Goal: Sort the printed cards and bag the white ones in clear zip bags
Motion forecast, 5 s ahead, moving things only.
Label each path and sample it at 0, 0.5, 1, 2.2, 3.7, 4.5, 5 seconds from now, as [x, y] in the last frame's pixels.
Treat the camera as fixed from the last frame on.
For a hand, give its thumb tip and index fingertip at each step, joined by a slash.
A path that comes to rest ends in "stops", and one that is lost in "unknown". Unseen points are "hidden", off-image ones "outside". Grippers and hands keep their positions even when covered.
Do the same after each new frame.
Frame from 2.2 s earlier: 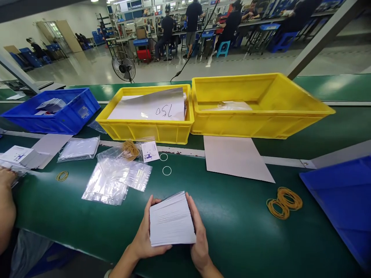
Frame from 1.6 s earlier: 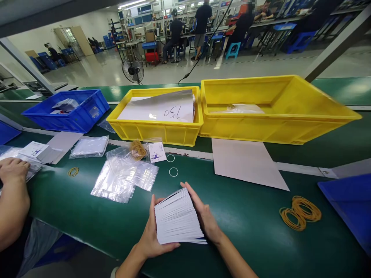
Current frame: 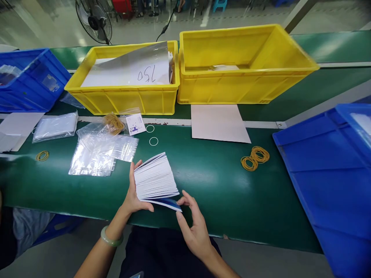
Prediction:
right hand: [180, 210]/[182, 191] [179, 211]/[177, 199] [180, 210]/[177, 198] [182, 204]/[178, 186] [181, 204]/[174, 191] [181, 197]/[175, 180] [182, 195]/[176, 182]

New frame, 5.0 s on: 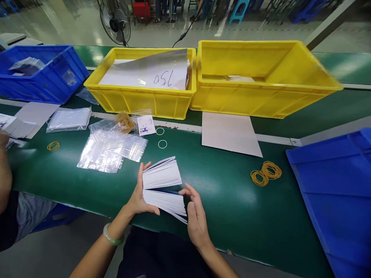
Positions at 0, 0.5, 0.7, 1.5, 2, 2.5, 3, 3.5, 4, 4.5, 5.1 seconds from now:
right hand: [189, 201]/[183, 187] [189, 200]/[181, 189] [188, 199]/[182, 181] [189, 199]/[181, 183] [189, 194]/[181, 177] [190, 191]/[180, 176] [190, 188]/[180, 174] [189, 187]/[181, 174] [188, 193]/[181, 176] [189, 187]/[180, 172] [189, 190]/[179, 182]

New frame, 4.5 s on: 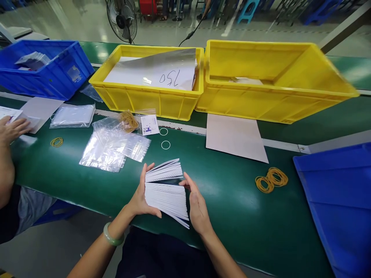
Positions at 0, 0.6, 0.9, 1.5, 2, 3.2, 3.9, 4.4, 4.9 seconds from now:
right hand: [192, 191]/[184, 174] [192, 194]/[182, 185] [191, 188]/[183, 172] [192, 191]/[182, 183] [191, 188]/[182, 172] [191, 186]/[184, 172] [191, 185]/[182, 173] [189, 182]/[182, 170] [188, 176]/[182, 165]

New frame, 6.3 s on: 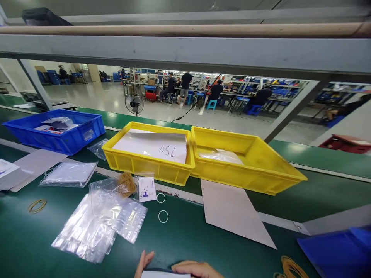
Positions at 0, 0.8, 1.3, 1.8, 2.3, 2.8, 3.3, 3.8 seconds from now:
thick stack of white printed cards: hidden hidden hidden outside outside [195, 237] [187, 237] [193, 243]
thin bunch of printed cards: hidden [183, 246] [195, 141] hidden hidden hidden hidden hidden

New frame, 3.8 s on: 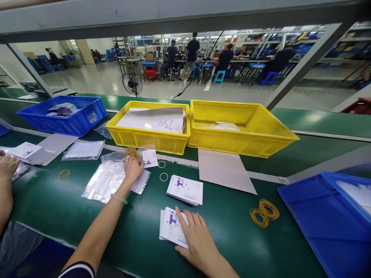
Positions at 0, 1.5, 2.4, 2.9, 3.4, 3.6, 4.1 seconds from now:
small stack of white printed cards: [176, 227] [190, 222] [185, 225] stops
single white printed card: hidden hidden [204, 242] [193, 239] [182, 236] [181, 251] [181, 250]
clear zip bag: hidden hidden hidden [142, 187] [171, 209] [175, 213] [173, 215]
left hand: [144, 161]/[141, 163] [183, 244]/[189, 217] [138, 189]/[139, 189] [139, 194]/[139, 200] [176, 233]/[166, 238] [182, 243]/[172, 251] [173, 236]/[172, 250]
right hand: [180, 249]/[174, 210] [235, 149]/[233, 151] [212, 231]/[207, 232] unknown

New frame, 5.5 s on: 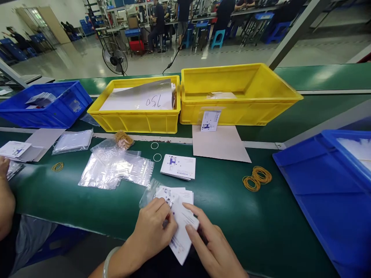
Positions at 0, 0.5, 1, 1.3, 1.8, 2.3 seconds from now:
single white printed card: [181, 230] [176, 221] [185, 229] [181, 235] [186, 239] [240, 198]
clear zip bag: [158, 201] [175, 219] [185, 226] [180, 231] [186, 234] [248, 201]
left hand: [167, 211]/[167, 223] [164, 210]/[166, 216] [170, 219]/[168, 233] [169, 223]/[167, 237] [182, 224]/[185, 228] [144, 181]/[143, 183]
right hand: [187, 225]/[179, 205] [180, 223]/[173, 215] [193, 227]/[183, 228] [194, 224]/[185, 232] [196, 226]/[192, 239] [267, 212]/[286, 212]

